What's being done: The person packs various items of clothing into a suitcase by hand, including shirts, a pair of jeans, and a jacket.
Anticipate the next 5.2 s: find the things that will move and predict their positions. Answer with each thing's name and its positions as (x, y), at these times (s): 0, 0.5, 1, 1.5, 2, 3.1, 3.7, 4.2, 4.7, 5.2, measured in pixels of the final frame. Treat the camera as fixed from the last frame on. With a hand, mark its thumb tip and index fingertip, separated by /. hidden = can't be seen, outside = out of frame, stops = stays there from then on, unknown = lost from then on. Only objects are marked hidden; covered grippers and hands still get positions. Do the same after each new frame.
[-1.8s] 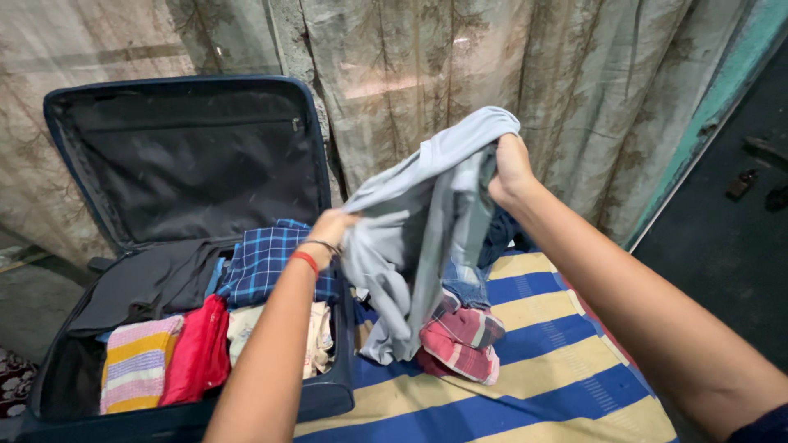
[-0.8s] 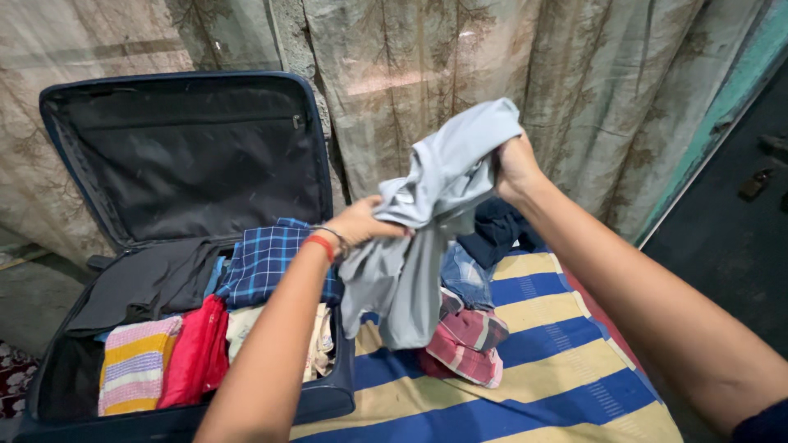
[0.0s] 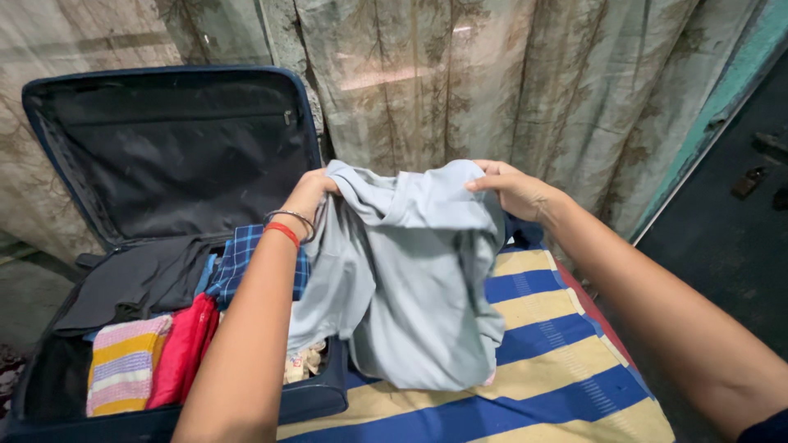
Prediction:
light grey-blue T-shirt: (409, 265) (403, 274) (397, 280) (405, 266) (409, 261) (418, 291) (417, 273) (435, 258) (437, 235) (408, 249)
left hand: (339, 188)/(350, 180) (309, 190)/(320, 181) (330, 221)/(322, 218) (359, 174)/(351, 191) (335, 208)/(332, 198) (401, 175)/(398, 188) (403, 157)/(413, 161) (400, 232)/(402, 223) (372, 218)/(360, 208) (358, 141)/(360, 145)
right hand: (466, 188)/(456, 181) (451, 227)/(448, 210) (479, 203)/(471, 201) (457, 158)/(457, 166) (500, 146)/(499, 150) (408, 220)/(401, 183) (426, 195)/(428, 173) (452, 146)/(443, 145) (494, 124)/(485, 127) (459, 229)/(456, 217)

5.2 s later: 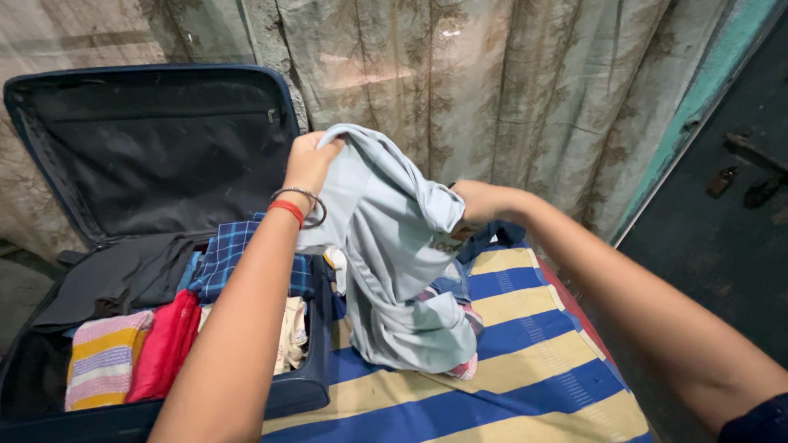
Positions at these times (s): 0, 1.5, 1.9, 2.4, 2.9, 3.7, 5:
light grey-blue T-shirt: (394, 246) (390, 226) (384, 243) (381, 254) (372, 244) (361, 255) (358, 243)
left hand: (345, 140)/(347, 144) (295, 180)/(310, 166) (315, 188)/(325, 193) (360, 193)/(369, 187) (340, 160)/(351, 153) (255, 137)/(292, 155) (325, 175)/(329, 180)
right hand: (444, 226)/(442, 215) (443, 135)/(435, 132) (432, 147)/(423, 147) (360, 164)/(367, 163) (372, 171)/(382, 156) (353, 235)/(354, 226) (382, 177)/(385, 179)

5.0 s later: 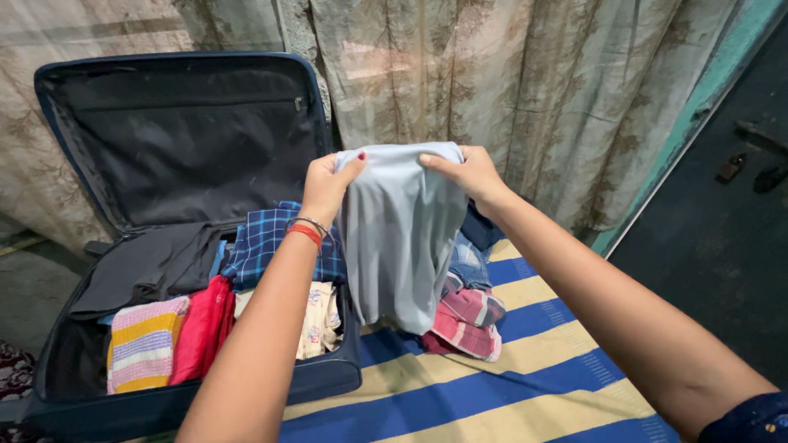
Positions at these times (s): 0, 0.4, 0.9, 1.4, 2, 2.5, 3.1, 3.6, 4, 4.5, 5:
light grey-blue T-shirt: (396, 228) (397, 237) (399, 237) (387, 230) (374, 240) (369, 229) (394, 218) (432, 217) (452, 201) (453, 196) (454, 188)
left hand: (363, 160)/(365, 165) (373, 180)/(351, 150) (357, 174)/(360, 170) (331, 149)/(356, 154) (336, 176)/(354, 178) (323, 164)/(343, 167) (358, 156)/(377, 163) (385, 145)/(406, 154) (417, 154)/(427, 169) (414, 182)/(404, 164) (412, 151)/(414, 147)
right hand: (425, 161)/(424, 163) (415, 199)/(405, 164) (422, 173)/(412, 169) (410, 180)/(405, 153) (429, 167)/(433, 177) (405, 204)/(409, 214) (446, 175)/(443, 195) (468, 170)/(455, 166) (484, 148)/(472, 148) (485, 167)/(477, 154) (485, 143)/(494, 140)

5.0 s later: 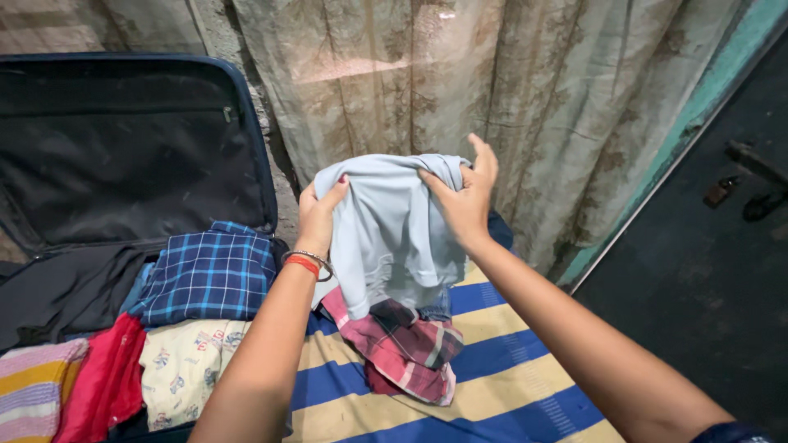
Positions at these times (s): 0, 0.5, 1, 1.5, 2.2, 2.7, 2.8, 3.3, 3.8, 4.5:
light grey-blue T-shirt: (392, 225) (329, 228) (195, 289) (143, 358) (150, 359) (154, 358) (156, 358) (156, 355) (160, 355) (170, 363)
left hand: (344, 182)/(348, 175) (259, 187)/(286, 192) (141, 288)/(154, 259) (81, 343)/(89, 316) (144, 409)/(131, 322) (152, 406)/(134, 325) (156, 399)/(134, 323) (150, 409)/(135, 321) (151, 403)/(139, 321) (210, 254)/(215, 257)
right hand: (423, 176)/(436, 171) (348, 224)/(362, 172) (204, 266)/(229, 229) (175, 323)/(209, 300) (141, 381)/(151, 324) (145, 383)/(158, 320) (148, 381)/(167, 316) (163, 415)/(168, 325) (166, 416)/(168, 328) (262, 255)/(271, 257)

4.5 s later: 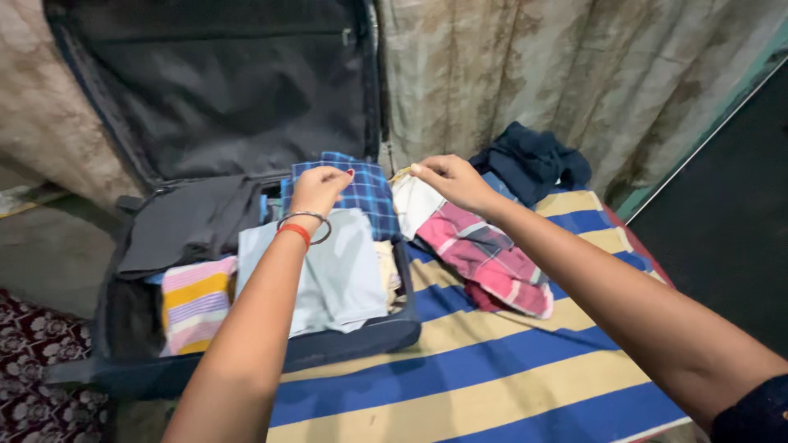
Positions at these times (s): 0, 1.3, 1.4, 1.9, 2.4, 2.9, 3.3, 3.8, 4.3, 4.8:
small blue denim jeans: (499, 188) (507, 200) (508, 197) (521, 179) (496, 175) (539, 186) (490, 203) (470, 169) (475, 205) (477, 193)
left hand: (350, 175)/(349, 179) (510, 226)/(501, 205) (512, 218)/(504, 191) (519, 167)/(503, 167) (465, 117)/(461, 137) (525, 110)/(515, 113) (474, 107)/(476, 116) (446, 107)/(445, 122) (432, 91)/(444, 107) (428, 149)/(417, 125)
right hand: (414, 171)/(411, 176) (518, 229)/(518, 225) (520, 218)/(522, 217) (544, 142)/(543, 134) (551, 119)/(552, 128) (549, 107)/(540, 112) (533, 160)/(526, 123) (536, 94)/(527, 96) (478, 129)/(475, 109) (495, 124)/(481, 122)

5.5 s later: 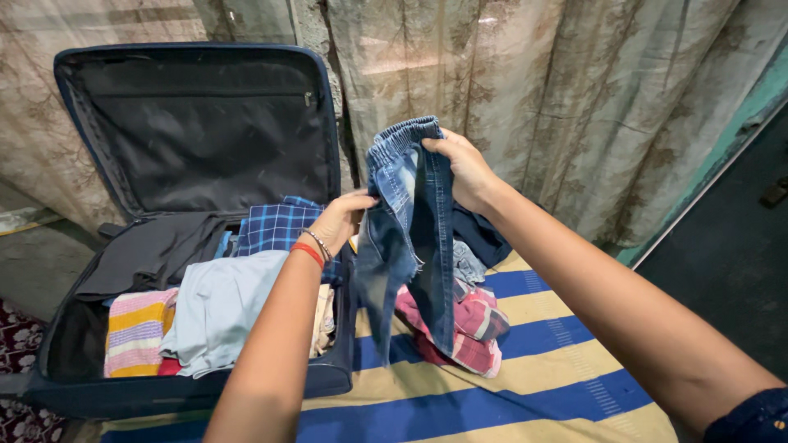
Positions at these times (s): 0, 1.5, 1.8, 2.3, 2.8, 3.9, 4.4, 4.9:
small blue denim jeans: (404, 228) (402, 233) (405, 233) (415, 239) (406, 257) (388, 234) (399, 250) (397, 250)
left hand: (372, 201)/(386, 194) (368, 175)/(361, 168) (360, 176)/(357, 167) (394, 184)/(388, 183) (380, 163)/(386, 175) (355, 167)/(359, 164) (376, 206)/(382, 207) (352, 185)/(394, 192)
right hand: (424, 142)/(414, 139) (426, 170)/(429, 171) (423, 172)/(419, 155) (416, 168)/(430, 163) (383, 186)/(395, 175) (394, 199)/(389, 197) (416, 176)/(426, 167) (389, 224)/(396, 212)

